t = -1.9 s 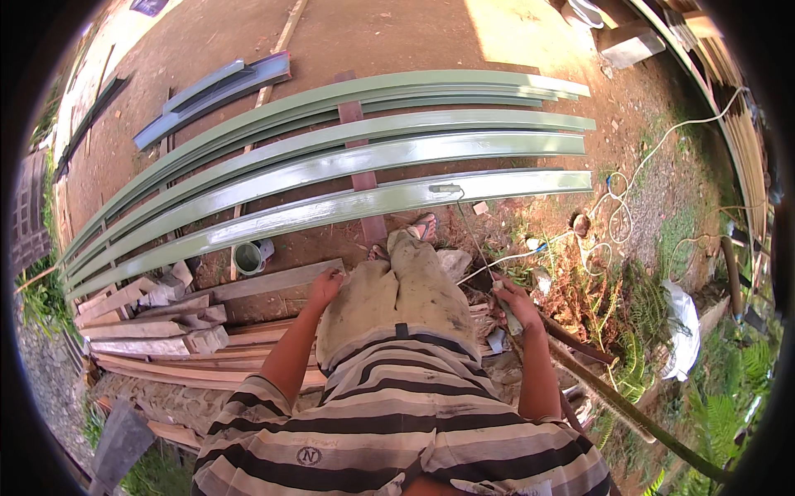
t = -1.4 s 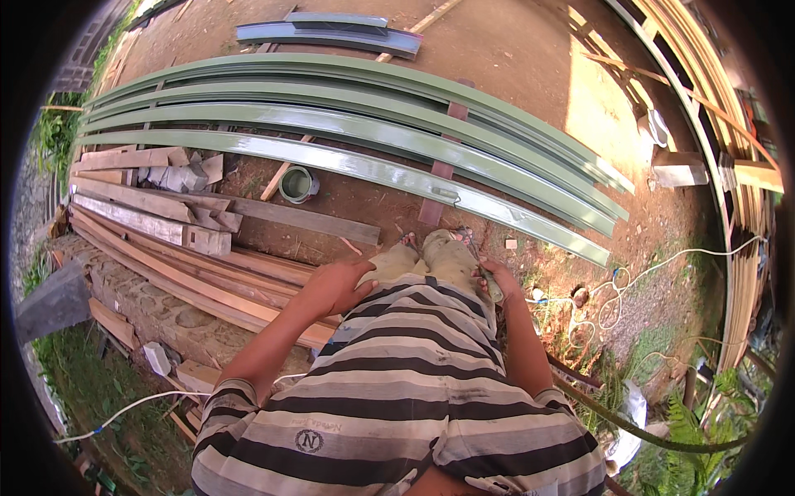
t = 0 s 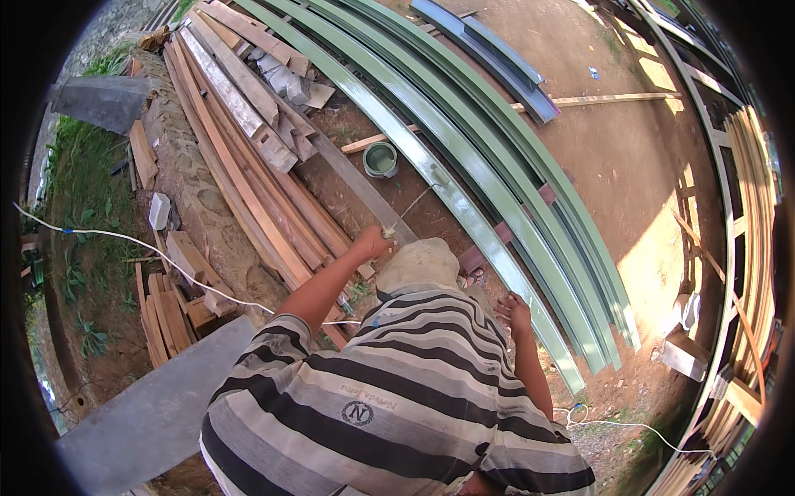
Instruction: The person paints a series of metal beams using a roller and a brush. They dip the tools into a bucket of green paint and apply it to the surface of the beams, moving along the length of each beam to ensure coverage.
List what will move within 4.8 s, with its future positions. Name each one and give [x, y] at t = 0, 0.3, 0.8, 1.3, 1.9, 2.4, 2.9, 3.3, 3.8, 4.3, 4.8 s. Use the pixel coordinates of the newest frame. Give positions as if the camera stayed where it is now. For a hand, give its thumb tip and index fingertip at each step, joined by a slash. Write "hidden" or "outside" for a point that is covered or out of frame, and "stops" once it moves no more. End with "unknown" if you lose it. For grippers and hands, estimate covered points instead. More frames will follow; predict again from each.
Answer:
long-handled paint roller: [411, 206] [390, 185] [387, 170] [384, 164] [369, 146] [353, 131] [361, 142] [363, 150] [374, 170] [348, 196] [313, 180]
left hand: [392, 242]/[384, 245] [361, 220]/[354, 218] [357, 198]/[351, 195] [357, 192]/[350, 191] [339, 165]/[334, 165] [323, 148]/[315, 152] [338, 154]/[328, 158] [340, 164]/[332, 165] [351, 195]/[344, 194] [327, 239]/[324, 241] [303, 227]/[298, 221]
right hand: [509, 298]/[509, 293] [517, 345]/[520, 338] [495, 338]/[499, 334] [493, 327]/[495, 324] [496, 315]/[501, 312] [495, 315]/[500, 312] [489, 325]/[493, 322] [487, 328]/[490, 326] [491, 312]/[496, 308] [493, 325]/[494, 318] [482, 312]/[480, 311]

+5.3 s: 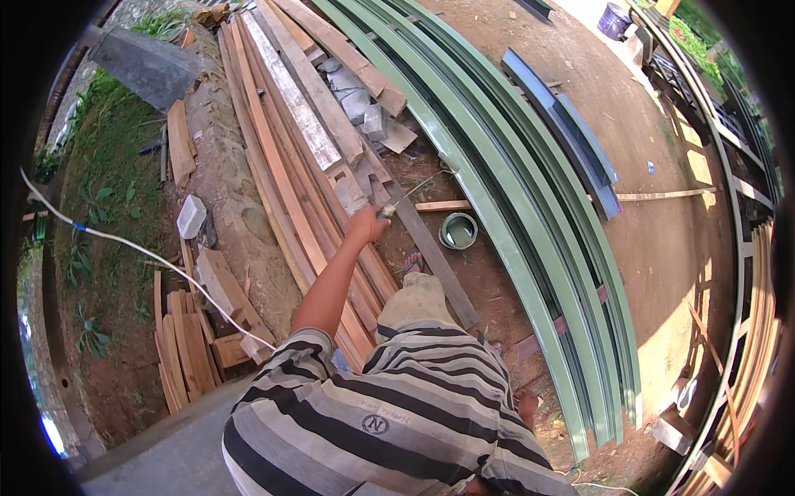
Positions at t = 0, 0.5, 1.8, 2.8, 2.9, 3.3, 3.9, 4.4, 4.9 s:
long-handled paint roller: [414, 190] [391, 126] [397, 108] [387, 105] [386, 106] [387, 106] [393, 104] [388, 111] [397, 152]
left hand: [386, 223]/[379, 210] [362, 138]/[358, 139] [365, 109]/[364, 108] [357, 116]/[359, 112] [356, 115]/[359, 111] [359, 114]/[361, 109] [364, 113]/[362, 113] [359, 130]/[355, 125] [374, 191]/[369, 185]
right hand: [521, 386]/[518, 386] [480, 377]/[485, 374] [460, 365]/[467, 365] [455, 359]/[462, 358] [454, 357]/[461, 357] [450, 359]/[456, 360] [448, 357]/[455, 358] [448, 360]/[455, 358] [453, 353]/[460, 352]

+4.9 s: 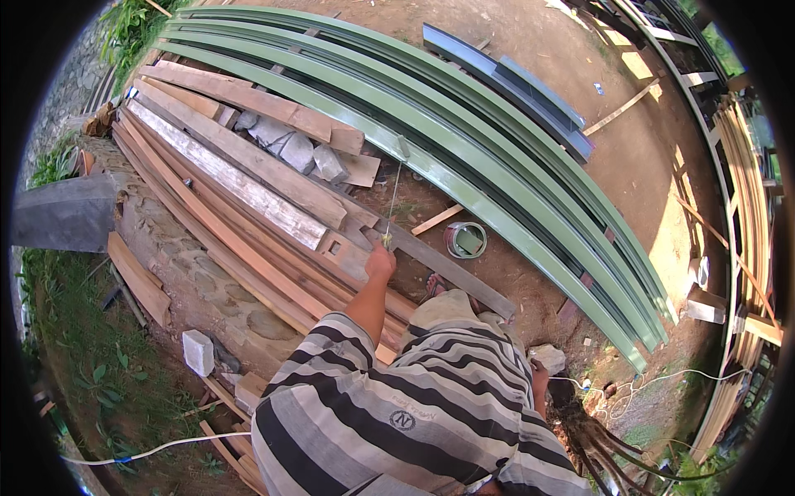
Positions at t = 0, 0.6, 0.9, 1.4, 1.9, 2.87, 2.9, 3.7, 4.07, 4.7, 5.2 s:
long-handled paint roller: [394, 200] [407, 199] [392, 203] [389, 186] [381, 172] [379, 164] [388, 165] [408, 196] [405, 186] [416, 203] [441, 205]
left hand: [391, 252]/[380, 247] [399, 255]/[386, 247] [382, 250]/[370, 240] [354, 219]/[348, 215] [347, 197]/[345, 197] [344, 185]/[340, 190] [349, 188]/[346, 191] [379, 229]/[369, 227] [379, 212]/[368, 207] [389, 227]/[376, 223] [413, 235]/[403, 227]

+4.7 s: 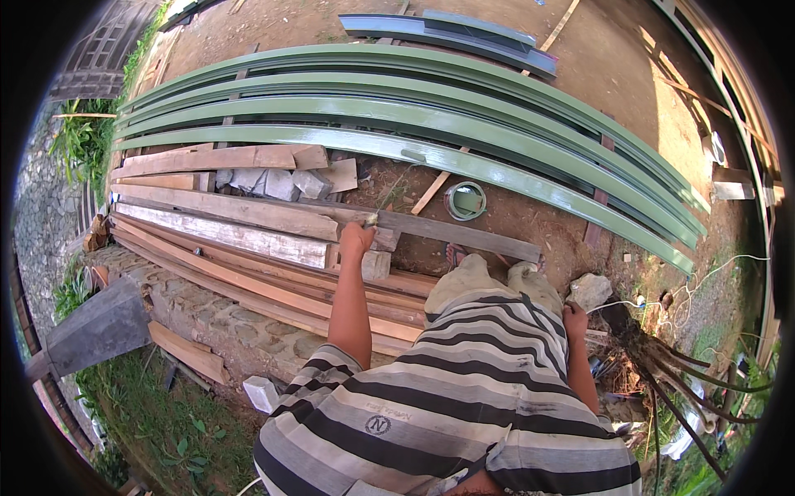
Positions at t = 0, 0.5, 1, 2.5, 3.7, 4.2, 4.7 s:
long-handled paint roller: [391, 191] [412, 184] [434, 185] [511, 210] [516, 215] [545, 230] [537, 221]
left hand: [374, 224]/[363, 224] [397, 223]/[387, 219] [422, 223]/[408, 224] [503, 249]/[486, 242] [388, 280]/[386, 280] [418, 252]/[417, 253] [394, 269]/[395, 269]
right hand: [566, 306]/[569, 300] [568, 309]/[571, 303] [570, 311]/[572, 306] [602, 302]/[601, 297] [514, 255]/[517, 244] [541, 269]/[551, 256] [542, 261]/[548, 253]

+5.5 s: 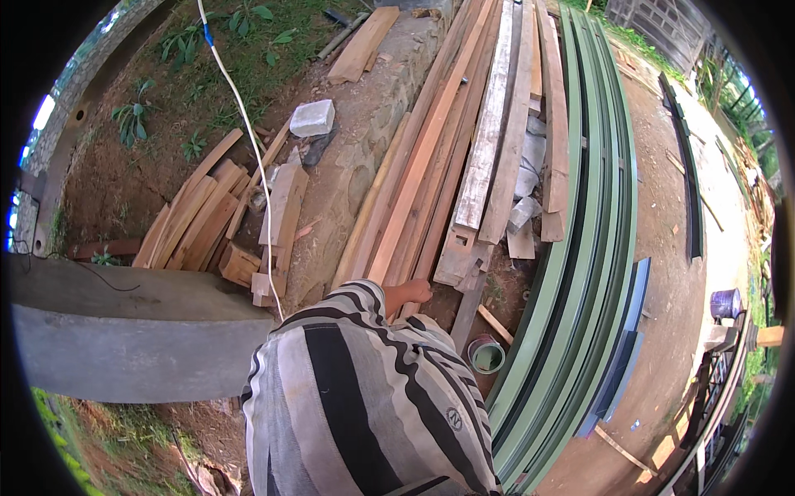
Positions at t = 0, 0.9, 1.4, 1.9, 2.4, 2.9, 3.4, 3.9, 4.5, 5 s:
long-handled paint roller: hidden hidden hidden [461, 469] [458, 480] outside outside outside outside outside
left hand: [426, 294]/[420, 294] [445, 303]/[439, 300] [439, 330]/[431, 326] [445, 339]/[443, 335] [446, 342]/[444, 339] [468, 362]/[466, 359] [444, 393]/[441, 390] [459, 404]/[461, 400] [461, 415]/[459, 409] [429, 402]/[424, 395]
right hand: [475, 448]/[480, 445] [469, 455]/[474, 452] [446, 477]/[452, 475] [438, 480]/[444, 481] [425, 484]/[427, 484] outside outside outside outside outside

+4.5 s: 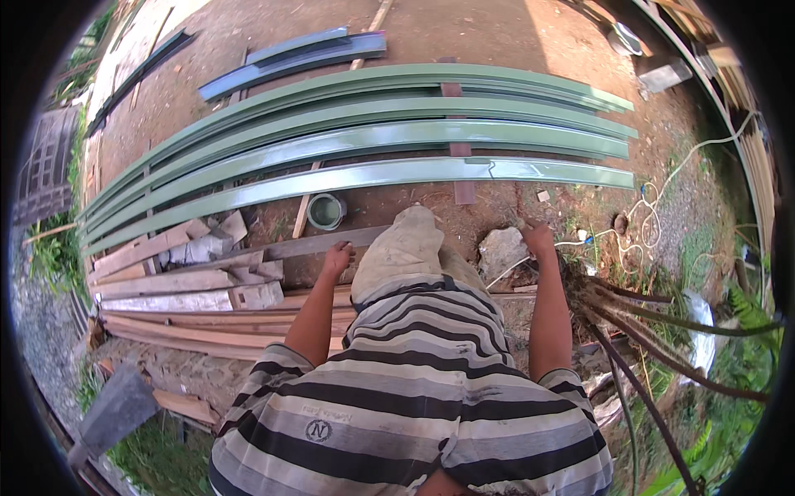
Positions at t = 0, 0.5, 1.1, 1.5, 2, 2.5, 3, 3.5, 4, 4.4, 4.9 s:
long-handled paint roller: [519, 198] [500, 183] [503, 180] [510, 198] [511, 203] [506, 205] [524, 206] [517, 205] [506, 199] [534, 206] [544, 190]
left hand: [351, 245]/[352, 244] [358, 278]/[359, 281] [331, 200]/[336, 200] [388, 291]/[390, 294] [392, 286]/[392, 285] [390, 268]/[390, 265] [384, 273]/[385, 271] [386, 253]/[386, 252] [381, 258]/[380, 257] [389, 247]/[387, 248] [381, 233]/[381, 234]
right hand: [525, 229]/[526, 222] [533, 210]/[534, 203] [531, 206]/[534, 199] [538, 232]/[540, 220] [531, 233]/[530, 219] [522, 242]/[522, 228] [549, 252]/[548, 236] [538, 247]/[536, 232] [520, 240]/[518, 224] [554, 242]/[554, 228] [568, 229]/[568, 216]

